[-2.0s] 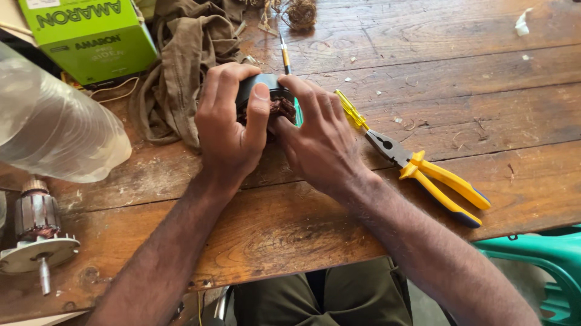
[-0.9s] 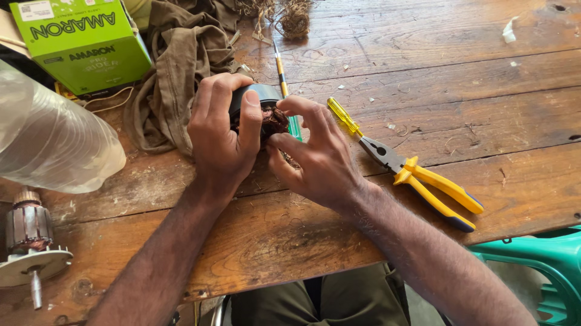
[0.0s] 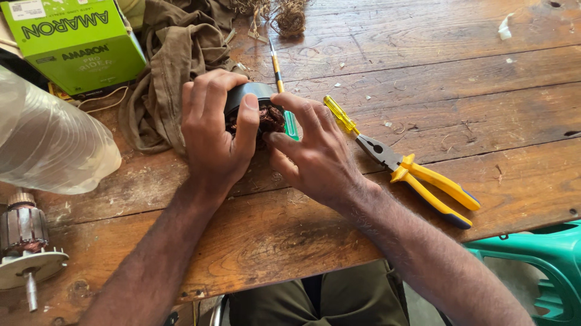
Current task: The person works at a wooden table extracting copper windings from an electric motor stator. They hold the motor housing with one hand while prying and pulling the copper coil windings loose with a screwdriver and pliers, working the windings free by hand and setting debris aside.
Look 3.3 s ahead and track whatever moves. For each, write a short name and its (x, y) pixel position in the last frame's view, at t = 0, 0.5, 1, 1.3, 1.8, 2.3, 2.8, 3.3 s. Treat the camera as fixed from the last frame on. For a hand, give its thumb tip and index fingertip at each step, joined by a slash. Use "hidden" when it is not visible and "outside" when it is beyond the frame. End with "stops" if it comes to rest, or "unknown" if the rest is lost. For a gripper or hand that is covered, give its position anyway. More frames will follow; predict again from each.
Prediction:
motor stator with copper windings: (254, 108) (251, 109) (259, 109) (260, 106) (265, 106) (260, 107) (263, 108) (266, 107)
left hand: (250, 96)/(239, 81) (264, 126)/(249, 122) (268, 138)/(254, 132) (274, 151)/(264, 129) (279, 150)/(274, 118) (265, 139)/(257, 124) (268, 143)/(273, 83) (267, 137)/(272, 83)
right hand: (277, 152)/(274, 138) (270, 149)/(269, 132) (277, 146)/(275, 132) (279, 143)/(279, 133) (281, 151)/(285, 145) (293, 123)/(307, 104) (278, 138)/(284, 80) (277, 136)/(284, 82)

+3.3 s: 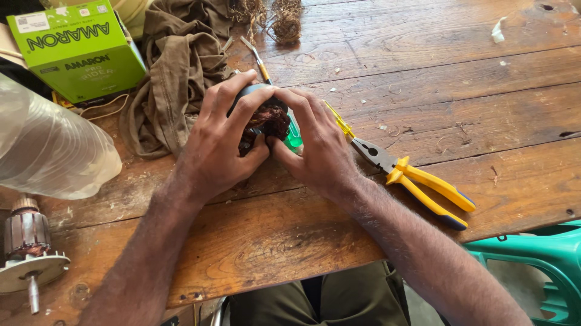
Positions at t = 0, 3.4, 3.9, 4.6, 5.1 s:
motor stator with copper windings: (263, 112) hidden hidden (256, 133) (262, 120)
right hand: (275, 141)/(280, 87) outside outside outside outside

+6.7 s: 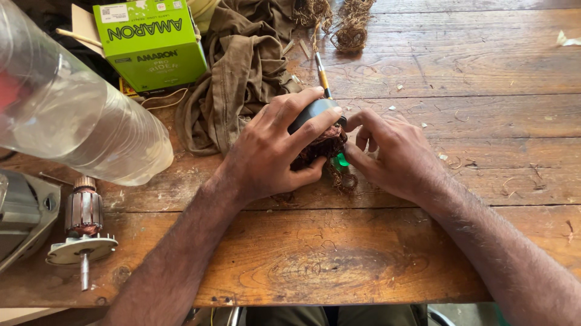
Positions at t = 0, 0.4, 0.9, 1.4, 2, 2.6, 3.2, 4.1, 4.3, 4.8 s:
right hand: (348, 147)/(349, 129) (347, 149)/(350, 134) (348, 148)/(349, 134) (385, 106)/(384, 97) (412, 102)/(407, 92) (405, 105)/(410, 102) (398, 105)/(406, 89) (388, 108)/(390, 99) stops

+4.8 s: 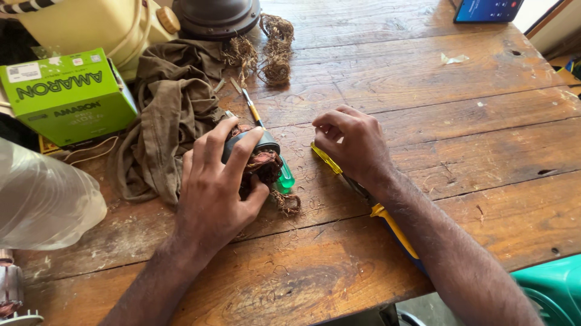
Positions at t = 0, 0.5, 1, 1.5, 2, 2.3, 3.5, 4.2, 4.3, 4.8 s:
left hand: (259, 182)/(256, 131) (256, 180)/(257, 129) (256, 194)/(260, 129) (267, 192)/(258, 174) (266, 200)/(252, 172) (266, 192)/(256, 175) (267, 200)/(260, 168) (266, 205)/(259, 170) (268, 207)/(251, 176) (267, 204)/(259, 172)
right hand: (317, 132)/(315, 124) (321, 131)/(317, 124) (323, 126)/(319, 121) (303, 146)/(301, 137) (302, 144)/(299, 135) (303, 143)/(300, 134) (304, 142)/(302, 135) (306, 140)/(305, 106) (317, 122)/(359, 65) (295, 153)/(293, 118)

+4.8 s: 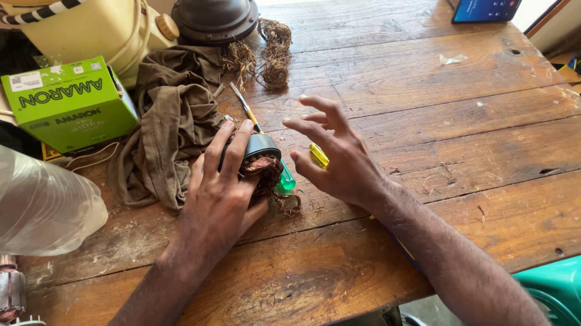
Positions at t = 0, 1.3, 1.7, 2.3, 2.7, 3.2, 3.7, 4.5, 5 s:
small yellow screwdriver: (320, 156) (298, 167) (287, 173) (299, 181) (293, 184) (276, 184) (289, 186) (288, 185) (353, 105)
left hand: (268, 207)/(258, 175) (267, 205)/(244, 186) (267, 205)/(241, 189) (270, 198)/(258, 165) (271, 199)/(256, 167) (271, 201)/(255, 170) (277, 192)/(248, 168) (274, 191)/(243, 173) (271, 188)/(257, 178)
right hand: (295, 156)/(291, 120) (313, 161)/(321, 147) (297, 173)/(302, 158) (284, 183)/(283, 178) (282, 190)/(288, 184) (275, 195)/(291, 194) (281, 195)/(302, 192) (279, 194)/(293, 191) (353, 96)/(355, 95)

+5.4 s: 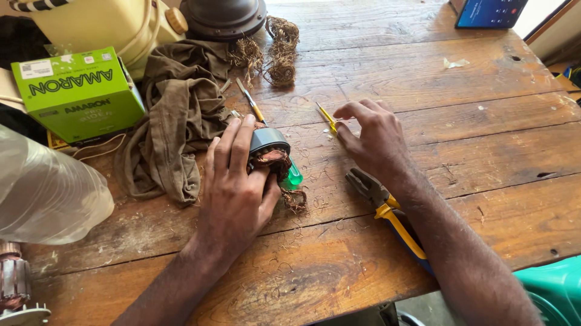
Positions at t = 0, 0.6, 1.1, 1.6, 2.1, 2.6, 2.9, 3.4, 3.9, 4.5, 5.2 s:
motor stator with copper windings: (266, 149) (266, 151) (268, 160) (266, 161) (268, 159) (266, 159) (267, 159) (267, 161) (268, 159) (271, 163) (278, 169)
left hand: (275, 183)/(262, 169) (274, 185)/(267, 163) (278, 191)/(270, 166) (276, 189)/(269, 165) (270, 182)/(258, 177) (270, 183)/(255, 183) (268, 183)/(251, 188) (279, 189)/(267, 176) (296, 193)/(264, 175) (287, 195)/(272, 174) (294, 203)/(274, 207)
right hand: (339, 126)/(338, 117) (335, 125)/(338, 101) (488, 67)/(476, 54) (496, 67)/(482, 57) (480, 68)/(464, 64) (482, 64)/(461, 66) (481, 63)/(459, 71) (482, 63)/(462, 65) (482, 63)/(463, 66) (487, 63)/(467, 69) (485, 62)/(468, 66)

